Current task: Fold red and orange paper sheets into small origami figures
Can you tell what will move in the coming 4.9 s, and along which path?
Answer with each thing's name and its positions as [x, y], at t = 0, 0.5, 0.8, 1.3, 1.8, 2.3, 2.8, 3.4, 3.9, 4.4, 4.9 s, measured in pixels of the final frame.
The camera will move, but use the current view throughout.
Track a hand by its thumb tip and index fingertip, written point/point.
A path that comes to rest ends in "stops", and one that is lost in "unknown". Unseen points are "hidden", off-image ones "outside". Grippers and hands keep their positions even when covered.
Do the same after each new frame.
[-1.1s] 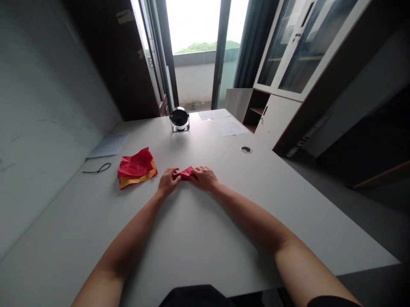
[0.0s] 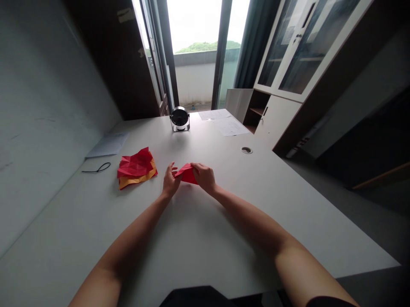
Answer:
small folded red origami paper: [186, 174] [187, 173] [184, 172] [184, 174] [184, 174] [184, 176] [186, 173] [187, 172] [189, 171] [187, 175] [187, 182]
left hand: [182, 172]/[174, 162] [179, 177]/[183, 168] [178, 174]/[180, 166] [176, 173]/[179, 167] [176, 172]/[179, 167] [178, 173]/[180, 170] [183, 176]/[183, 168] [181, 175]/[180, 171] [183, 175]/[184, 172] [180, 173]/[182, 172] [184, 176]/[186, 176]
right hand: [195, 169]/[190, 165] [198, 169]/[194, 167] [194, 174]/[190, 170] [194, 174]/[189, 170] [192, 176]/[189, 171] [189, 178]/[185, 174] [193, 173]/[189, 171] [195, 173]/[191, 170] [196, 170]/[195, 169] [194, 169]/[195, 172] [190, 173]/[190, 174]

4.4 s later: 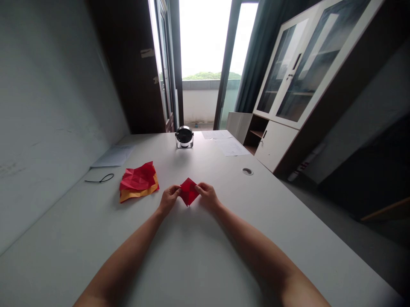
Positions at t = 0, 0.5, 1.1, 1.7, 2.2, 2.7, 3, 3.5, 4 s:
small folded red origami paper: [188, 192] [188, 200] [186, 204] [189, 187] [190, 186] [186, 193] [186, 195] [188, 188] [186, 188]
left hand: [182, 189]/[183, 188] [186, 193]/[187, 193] [185, 191]/[185, 195] [180, 186]/[181, 189] [179, 187]/[181, 186] [182, 188]/[186, 188] [185, 192]/[186, 184] [182, 190]/[182, 186] [181, 188]/[179, 179]
right hand: [196, 186]/[196, 190] [192, 191]/[192, 191] [190, 193]/[191, 197] [201, 183]/[197, 184] [197, 187]/[194, 185] [191, 193]/[191, 192] [190, 195]/[192, 195] [194, 189]/[194, 188] [192, 191]/[191, 182]

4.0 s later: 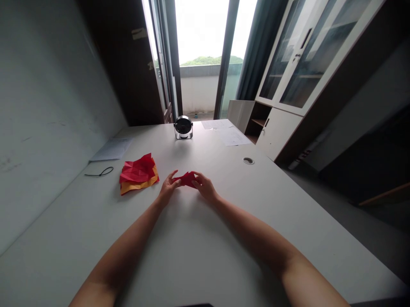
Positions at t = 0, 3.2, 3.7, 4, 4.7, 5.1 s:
right hand: [192, 181]/[191, 173] [191, 186]/[189, 184] [195, 183]/[194, 181] [195, 180]/[195, 180] [194, 181]/[191, 179] [190, 184]/[188, 180]

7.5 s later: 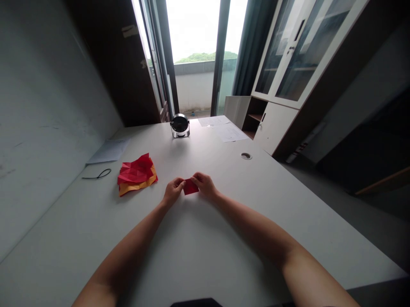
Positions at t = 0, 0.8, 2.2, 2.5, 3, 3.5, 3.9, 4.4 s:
small folded red origami paper: [190, 186] [187, 177] [187, 185] [186, 184] [187, 186] [188, 184] [186, 180] [187, 179]

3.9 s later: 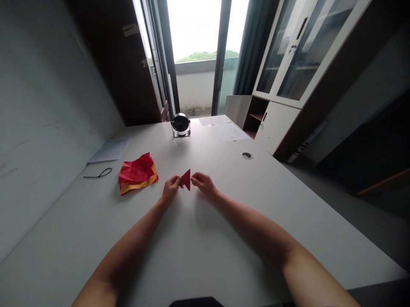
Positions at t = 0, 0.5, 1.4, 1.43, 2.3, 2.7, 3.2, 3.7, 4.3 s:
left hand: [182, 178]/[185, 181] [183, 178]/[185, 181] [186, 180]/[188, 183] [186, 180]/[188, 183] [185, 180]/[185, 179] [182, 178]/[183, 179] [186, 181]/[187, 183] [175, 175]/[176, 176] [177, 176]/[177, 177]

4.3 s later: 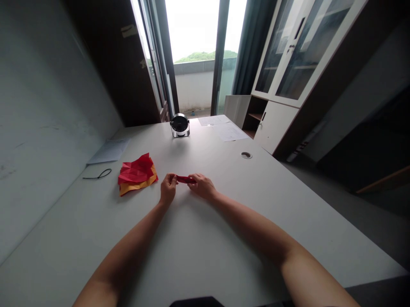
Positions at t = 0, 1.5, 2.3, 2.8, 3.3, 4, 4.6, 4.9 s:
small folded red origami paper: [184, 179] [181, 178] [190, 169] [225, 155] [227, 159] stops
creased red paper sheet: [136, 170] [136, 170] [136, 170] [136, 169] [137, 170] [187, 174] [187, 177] [188, 177]
left hand: [177, 176]/[177, 177] [183, 180]/[183, 182] [167, 174]/[171, 182] [154, 175]/[148, 170] [148, 171]/[150, 167] [179, 184]/[182, 188] [180, 187]/[177, 172] [177, 184]/[176, 173]
right hand: [190, 185]/[188, 178] [187, 183]/[189, 188] [196, 174]/[198, 179] [228, 160]/[227, 163] [235, 158]/[234, 156] [212, 164]/[208, 164] [198, 188]/[193, 172] [199, 185]/[195, 170]

